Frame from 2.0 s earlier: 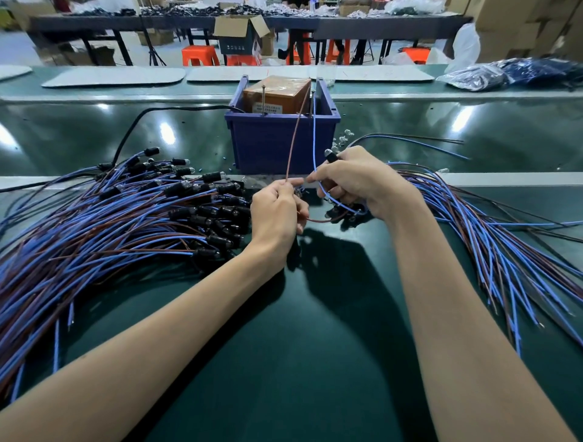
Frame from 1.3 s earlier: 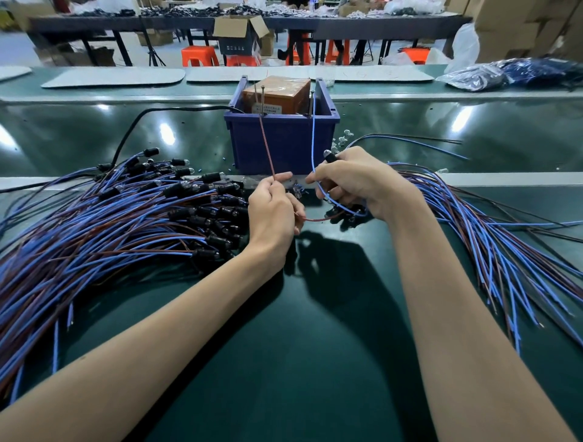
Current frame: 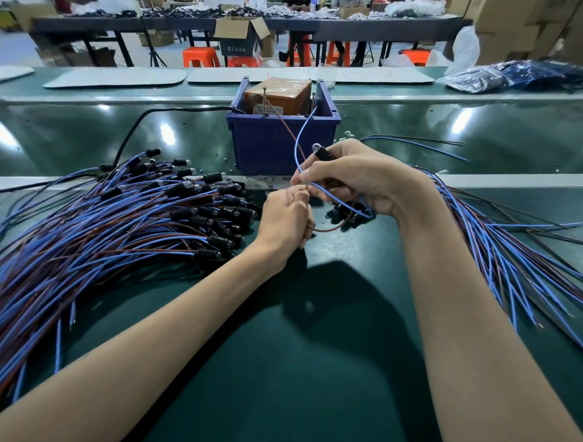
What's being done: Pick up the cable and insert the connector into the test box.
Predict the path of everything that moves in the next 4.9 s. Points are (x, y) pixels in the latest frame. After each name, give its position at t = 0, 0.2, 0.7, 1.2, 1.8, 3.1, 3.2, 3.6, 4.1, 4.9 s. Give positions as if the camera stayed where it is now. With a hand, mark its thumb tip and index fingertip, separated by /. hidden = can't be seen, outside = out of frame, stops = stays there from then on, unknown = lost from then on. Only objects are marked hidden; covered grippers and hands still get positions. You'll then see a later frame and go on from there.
blue and brown cable with black bulb socket: (341, 202) (340, 203) (340, 205) (341, 197) (360, 194) (363, 188) (363, 188) (360, 188) (383, 248) (381, 149)
left hand: (296, 196)/(316, 208) (298, 197)/(319, 210) (304, 191)/(315, 216) (279, 184)/(294, 182) (271, 176)/(266, 154) (285, 192)/(294, 175) (286, 192)/(295, 174) (281, 183)/(297, 171) (274, 170)/(299, 182) (343, 191)/(368, 227)
right hand: (297, 181)/(296, 189) (295, 181)/(296, 190) (296, 177)/(294, 188) (304, 160)/(302, 166) (336, 162)/(328, 166) (304, 175)/(307, 182) (302, 174)/(310, 178) (300, 170)/(296, 182) (357, 159)/(372, 180) (376, 162)/(368, 145)

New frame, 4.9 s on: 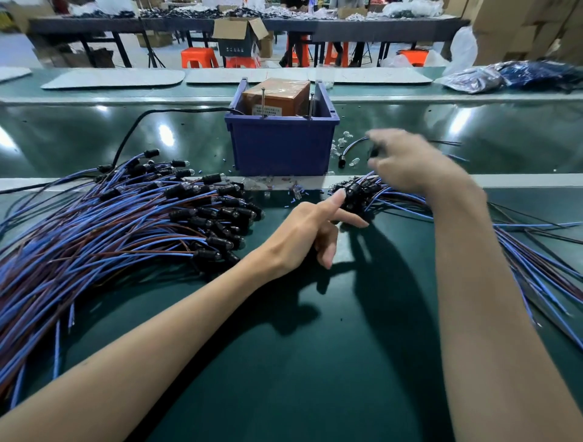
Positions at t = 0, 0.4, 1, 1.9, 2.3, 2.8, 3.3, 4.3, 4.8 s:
blue and brown cable with black bulb socket: hidden hidden (233, 178) (340, 243) (329, 235) stops
left hand: (342, 191)/(366, 227) (352, 207)/(364, 233) (331, 218)/(337, 217) (324, 187)/(340, 198) (306, 176)/(321, 182) (279, 175)/(285, 166) (285, 179)/(296, 169) (276, 182)/(290, 171) (271, 184)/(283, 171)
right hand: (374, 162)/(367, 145) (335, 158)/(322, 153) (290, 127)/(279, 133) (309, 167)/(312, 178) (302, 158)/(310, 166) (328, 147)/(319, 159) (317, 162)/(304, 171) stops

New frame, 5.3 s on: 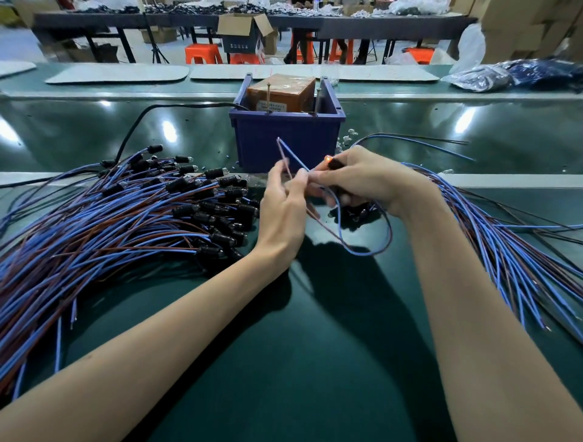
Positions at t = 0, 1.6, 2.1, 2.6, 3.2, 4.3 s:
blue and brown cable with black bulb socket: hidden hidden hidden (227, 185) (336, 208) (345, 233)
left hand: (297, 170)/(288, 154) (358, 226)/(367, 242) unknown
right hand: (307, 171)/(307, 188) (318, 160)/(311, 150) (224, 234)/(224, 227) (325, 113)/(321, 116) (416, 90)/(414, 108) (305, 165)/(309, 168)

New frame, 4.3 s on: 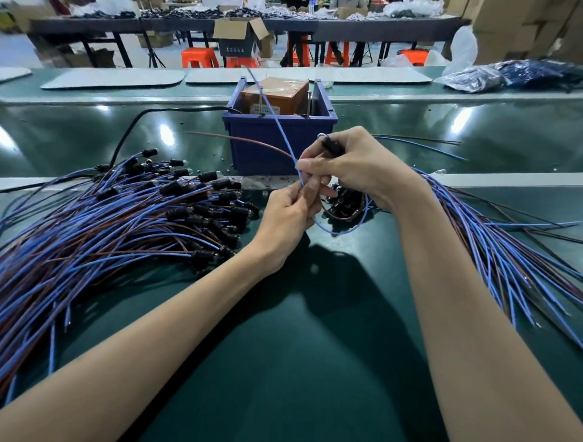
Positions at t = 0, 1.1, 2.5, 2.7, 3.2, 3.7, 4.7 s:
blue and brown cable with black bulb socket: (337, 233) (330, 216) (328, 214) (328, 214) (330, 217) (330, 216) (393, 200)
left hand: (313, 176)/(330, 196) (282, 183)/(254, 151) (273, 177)/(273, 152) (275, 178)/(277, 153) (278, 180)/(284, 153) (279, 187)/(291, 153) (354, 227)/(354, 232)
right hand: (297, 166)/(301, 170) (360, 120)/(349, 121) (361, 139)/(345, 128) (361, 140)/(344, 128) (361, 139)/(342, 129) (361, 144)/(349, 132) (431, 94)/(443, 87)

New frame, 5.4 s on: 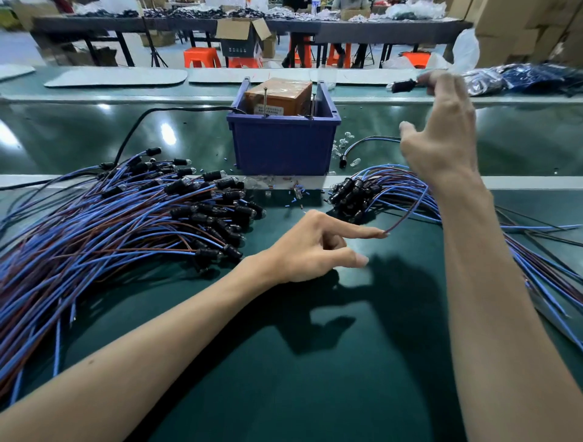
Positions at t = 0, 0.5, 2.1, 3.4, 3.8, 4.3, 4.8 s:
blue and brown cable with black bulb socket: (415, 204) (384, 136) hidden hidden hidden hidden hidden
blue and brown cable with black bulb socket: hidden hidden (243, 173) (337, 225) (333, 202) (346, 205) (342, 208)
left hand: (365, 253)/(385, 222) (363, 244)/(371, 244) (335, 214)/(351, 223) (318, 176)/(326, 181) (300, 177)/(303, 160) (283, 177)/(285, 163) (307, 176)/(306, 170)
right hand: (408, 117)/(423, 74) (377, 144)/(381, 124) (324, 83)/(322, 90) (308, 169)/(321, 161) (335, 149)/(359, 132) (334, 154)/(331, 139) (325, 149)/(324, 135)

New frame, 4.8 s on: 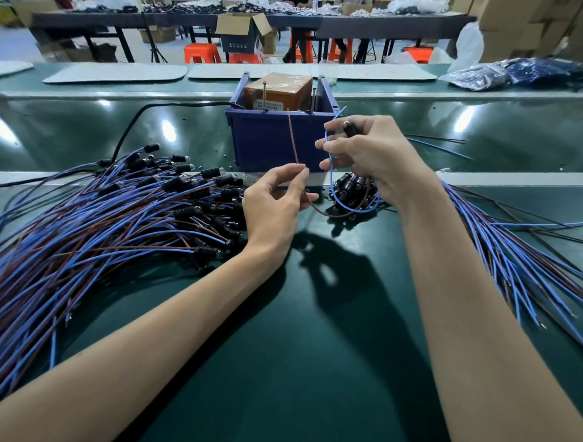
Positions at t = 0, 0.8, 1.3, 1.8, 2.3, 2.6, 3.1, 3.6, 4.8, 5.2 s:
blue and brown cable with black bulb socket: (343, 205) (347, 204) (348, 206) (350, 208) (350, 209) (357, 215) (364, 228) (429, 185) hidden hidden
left hand: (307, 172)/(306, 166) (278, 170)/(279, 162) (264, 171)/(268, 163) (262, 170)/(262, 158) (262, 172)/(260, 160) (267, 166)/(264, 157) (289, 183)/(297, 151) (366, 247)/(391, 194) (352, 215)/(358, 227) unknown
right hand: (325, 144)/(324, 130) (331, 143)/(321, 131) (327, 140)/(316, 131) (328, 141)/(313, 131) (319, 140)/(305, 127) (322, 149)/(308, 140) (382, 137)/(390, 159) (431, 97)/(431, 80) (322, 166)/(345, 159) (204, 234)/(218, 213)

